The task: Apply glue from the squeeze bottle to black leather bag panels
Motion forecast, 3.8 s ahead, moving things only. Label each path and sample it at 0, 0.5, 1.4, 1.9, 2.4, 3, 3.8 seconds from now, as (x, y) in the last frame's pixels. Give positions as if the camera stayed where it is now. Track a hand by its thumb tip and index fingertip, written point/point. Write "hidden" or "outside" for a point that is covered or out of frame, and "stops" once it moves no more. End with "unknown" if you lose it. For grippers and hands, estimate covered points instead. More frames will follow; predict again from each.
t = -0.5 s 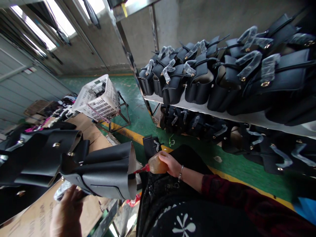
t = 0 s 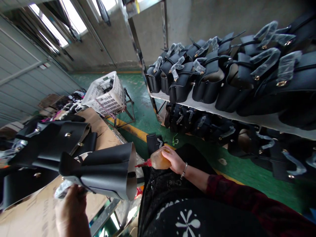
black leather bag with plastic-wrapped handle: (108, 163) (110, 164) (104, 160) (108, 162) (111, 160) (125, 155) (116, 156)
glue squeeze bottle with red nozzle: (159, 160) (159, 161) (166, 149) (169, 161) (169, 163) (170, 162) (169, 159)
right hand: (162, 151)/(162, 152) (160, 154)/(161, 153) (169, 142)/(169, 142) (172, 154)/(171, 152) (171, 158)/(171, 155) (172, 156)/(171, 154) (171, 154)/(170, 151)

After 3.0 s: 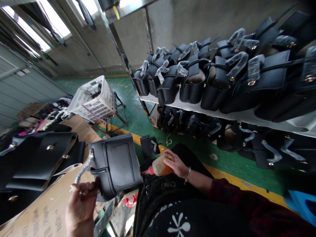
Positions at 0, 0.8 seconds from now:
black leather bag with plastic-wrapped handle: (115, 165) (105, 167)
left hand: (77, 182)/(79, 192) (63, 196)/(74, 210)

